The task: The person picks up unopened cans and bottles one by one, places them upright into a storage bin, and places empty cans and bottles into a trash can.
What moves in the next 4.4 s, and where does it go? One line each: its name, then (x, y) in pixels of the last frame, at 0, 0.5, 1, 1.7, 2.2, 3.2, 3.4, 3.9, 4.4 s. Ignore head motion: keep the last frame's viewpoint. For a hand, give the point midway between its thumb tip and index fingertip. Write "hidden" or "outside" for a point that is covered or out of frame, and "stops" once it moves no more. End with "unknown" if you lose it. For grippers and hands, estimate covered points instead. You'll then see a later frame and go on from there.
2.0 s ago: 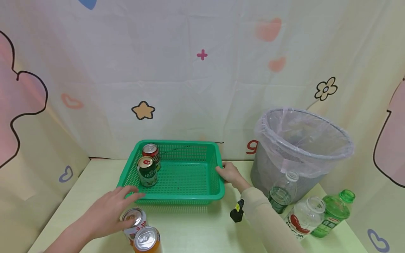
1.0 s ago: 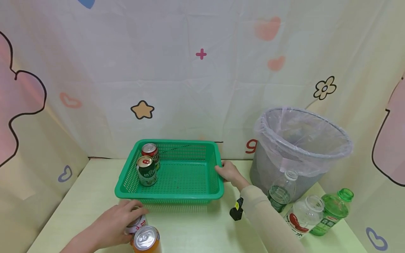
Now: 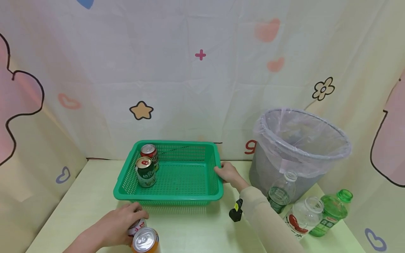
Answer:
white Coca-Cola can: (135, 226) (134, 226) (130, 223) (128, 216) (128, 204) (132, 181) (134, 179) (139, 177) (141, 179)
left hand: (148, 225) (145, 226) (140, 219) (137, 209) (137, 198) (141, 174) (144, 172) (148, 170) (149, 171)

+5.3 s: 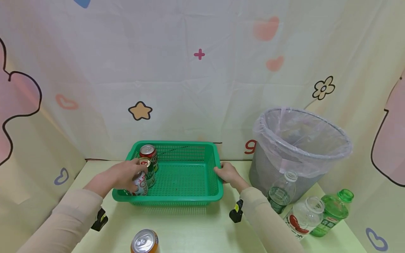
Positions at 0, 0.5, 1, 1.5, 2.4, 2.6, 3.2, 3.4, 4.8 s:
left hand: (147, 177) (148, 180) (149, 181) (149, 181) (150, 179) (150, 179) (153, 181) (155, 186) (169, 225)

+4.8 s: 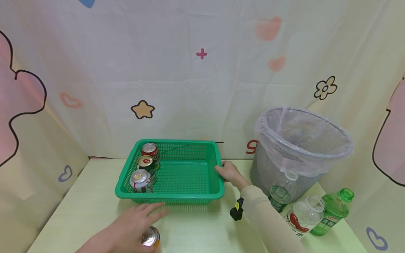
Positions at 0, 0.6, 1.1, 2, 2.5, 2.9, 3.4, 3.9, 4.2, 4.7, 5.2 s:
orange Fanta can: (150, 242) (150, 242) (151, 245) (151, 245) (151, 242) (154, 236) (155, 225) (152, 219) (151, 212) (152, 197) (158, 181)
left hand: (170, 222) (169, 236) (165, 240) (165, 242) (165, 236) (164, 227) (163, 217) (160, 210) (159, 204) (159, 187) (165, 173)

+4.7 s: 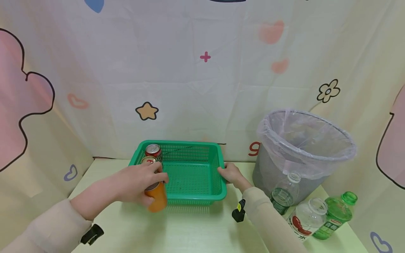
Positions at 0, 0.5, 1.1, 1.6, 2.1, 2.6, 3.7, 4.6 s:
orange Fanta can: (156, 196) (161, 181) (167, 172) (168, 168) (171, 170) (170, 171) (172, 172) (173, 167)
left hand: (162, 187) (169, 173) (175, 164) (176, 161) (180, 163) (179, 164) (182, 164) (182, 159)

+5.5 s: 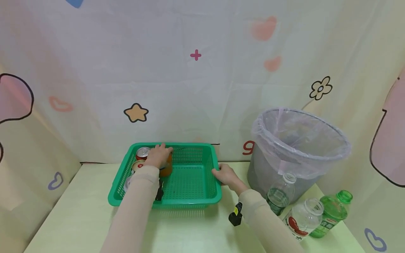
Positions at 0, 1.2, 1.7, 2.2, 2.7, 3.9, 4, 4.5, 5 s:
left hand: (174, 156) (175, 153) (175, 153) (176, 154) (184, 158) (227, 155) (232, 153) (250, 150) (259, 136)
right hand: (213, 168) (214, 168) (215, 167) (216, 163) (212, 164) (232, 186) (237, 190) (263, 199) (287, 198)

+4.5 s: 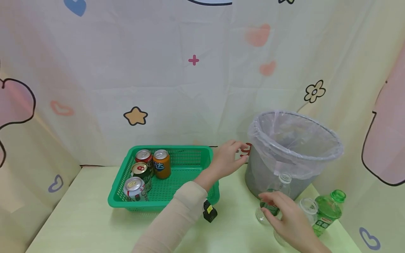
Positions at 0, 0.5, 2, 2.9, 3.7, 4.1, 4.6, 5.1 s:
left hand: (246, 151) (254, 137) (260, 134) stops
right hand: (258, 198) (282, 197) (325, 205) (336, 197) (329, 196) (327, 196) (327, 197) (325, 198)

